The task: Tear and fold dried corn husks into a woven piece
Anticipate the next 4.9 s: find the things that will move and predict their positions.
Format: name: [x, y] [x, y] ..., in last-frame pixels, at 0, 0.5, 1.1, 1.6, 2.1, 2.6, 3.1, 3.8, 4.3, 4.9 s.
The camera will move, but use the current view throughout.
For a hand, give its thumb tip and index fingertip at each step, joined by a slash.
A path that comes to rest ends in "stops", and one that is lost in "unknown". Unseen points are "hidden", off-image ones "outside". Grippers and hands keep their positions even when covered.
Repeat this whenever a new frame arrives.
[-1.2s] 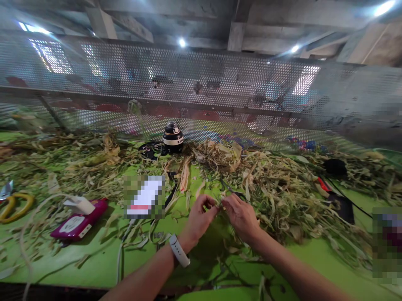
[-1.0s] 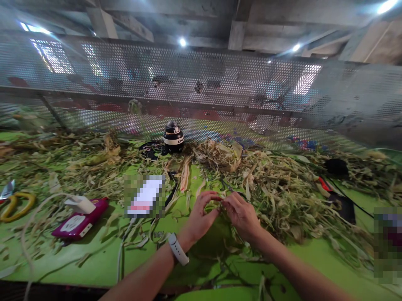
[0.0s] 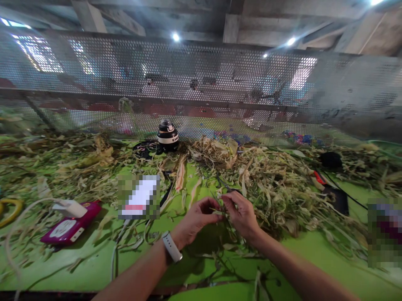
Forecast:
small woven corn husk piece: [222, 208] [222, 212] [224, 210] [225, 212] [223, 209] [225, 218] [224, 214] stops
left hand: [225, 220]/[220, 209] [226, 222]/[222, 215] [226, 218]/[222, 218] [225, 214]/[223, 216] [223, 212]/[219, 210] [228, 225]/[226, 224] [224, 214]/[221, 220] [222, 209]/[220, 217] [217, 216]/[220, 213] [220, 214]/[219, 212]
right hand: [224, 198]/[220, 203] [221, 201]/[218, 205] [224, 198]/[222, 205] [226, 195]/[222, 204] [223, 198]/[224, 207] [224, 197]/[229, 207] [226, 196]/[227, 198] [221, 213]/[224, 213] [222, 208]/[226, 211] [224, 207]/[226, 210]

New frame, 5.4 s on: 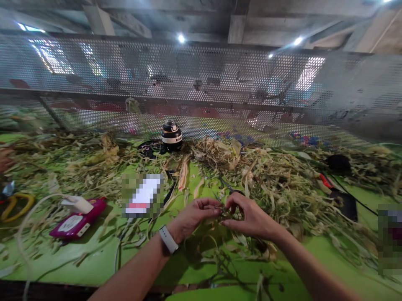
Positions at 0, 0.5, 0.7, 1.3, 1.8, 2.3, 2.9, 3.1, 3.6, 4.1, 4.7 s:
small woven corn husk piece: [224, 212] [220, 212] [220, 212] [220, 212] [220, 206] [222, 210] [229, 212] [224, 210] [223, 213] [221, 208] [219, 206]
left hand: [221, 213]/[221, 207] [222, 213]/[217, 207] [221, 212]/[217, 207] [216, 211]/[219, 209] [218, 207]/[221, 205] [218, 209]/[223, 211] [226, 220]/[225, 225] [222, 209]/[219, 217] [219, 208]/[215, 213] [215, 204]/[212, 209] [214, 199]/[213, 205]
right hand: [226, 222]/[227, 212] [225, 220]/[227, 217] [226, 217]/[227, 218] [225, 217]/[225, 216] [227, 205]/[221, 206] [231, 208]/[228, 210] [234, 207]/[232, 208] [237, 207]/[236, 208] [236, 211]/[234, 212] [231, 207]/[230, 208] [227, 205]/[228, 206]

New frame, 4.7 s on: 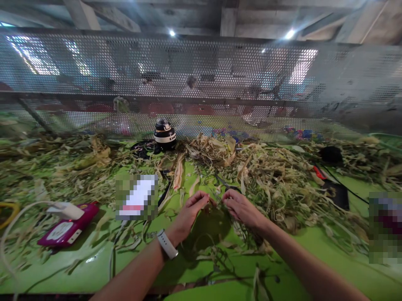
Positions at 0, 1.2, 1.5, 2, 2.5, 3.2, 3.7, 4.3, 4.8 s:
small woven corn husk piece: [215, 203] [218, 208] [218, 207] [218, 208] [219, 208] [220, 211] stops
left hand: [209, 197]/[209, 203] [221, 210]/[213, 212] [221, 211]/[213, 209] [220, 210]/[214, 213] [219, 211]/[215, 210] [223, 219]/[214, 225] [219, 209]/[218, 219] [222, 221]/[217, 229] [219, 209]/[216, 221]
right hand: [222, 202]/[224, 203] [222, 206]/[223, 206] [223, 205]/[224, 206] [224, 204]/[223, 205] [224, 204]/[223, 206] [222, 205]/[222, 206] [222, 206]/[222, 207] [219, 210]/[222, 211] [219, 209]/[222, 210]

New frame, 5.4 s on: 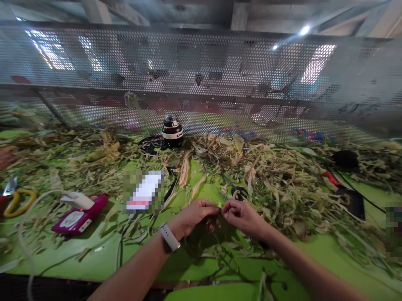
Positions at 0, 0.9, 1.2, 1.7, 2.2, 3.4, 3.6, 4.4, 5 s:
left hand: [226, 211]/[222, 219] [222, 213]/[222, 214] [222, 208]/[221, 210] [219, 206]/[217, 210] [221, 205]/[221, 206] [221, 209]/[222, 205] [222, 210]/[222, 204] [225, 210]/[223, 202] [224, 211]/[221, 201]
right hand: [224, 218]/[224, 219] [227, 217]/[218, 210] [224, 213]/[219, 209] [223, 214]/[220, 211] [223, 211]/[223, 208] [228, 214]/[225, 212] [226, 211]/[225, 211] [225, 210]/[224, 209] [225, 206]/[224, 208]

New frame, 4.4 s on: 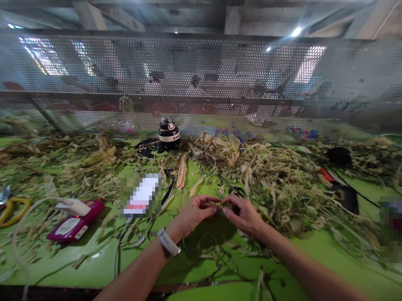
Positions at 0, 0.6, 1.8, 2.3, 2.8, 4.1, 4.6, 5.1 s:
small woven corn husk piece: [220, 208] [220, 206] [219, 205] [215, 199] stops
left hand: [222, 210]/[221, 202] [222, 211]/[218, 201] [220, 208]/[217, 199] [210, 198]/[209, 188] [206, 194]/[204, 185] [208, 206]/[210, 201] [208, 200]/[208, 205] [207, 199]/[206, 208]
right hand: [223, 210]/[222, 210] [223, 207]/[221, 208] [224, 208]/[219, 206] [224, 204]/[225, 209] [230, 192]/[231, 198] [221, 203]/[222, 199] [223, 199]/[223, 201] [226, 196]/[226, 204]

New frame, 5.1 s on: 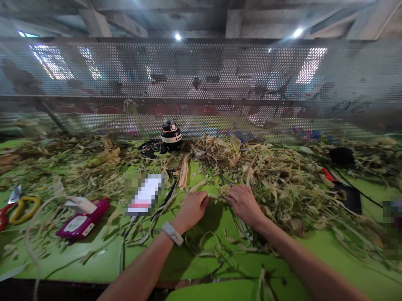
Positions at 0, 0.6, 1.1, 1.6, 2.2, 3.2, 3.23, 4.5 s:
small woven corn husk piece: [217, 197] [218, 191] [214, 193] [207, 187] [206, 183] stops
black-handled scissors: [228, 182] [228, 182] [228, 182] [228, 182] [230, 187] [217, 185] [218, 185] [222, 187]
left hand: [209, 198]/[208, 208] [208, 191]/[210, 186] [212, 193]/[213, 189] [202, 184]/[205, 182] [201, 185]/[201, 181] [203, 184]/[202, 181] stops
right hand: [227, 195]/[228, 203] [227, 191]/[228, 198] [220, 201]/[219, 206] [242, 186]/[241, 189] [239, 191]/[244, 194] [231, 197]/[234, 191] [231, 197]/[233, 191] [231, 196]/[239, 197]

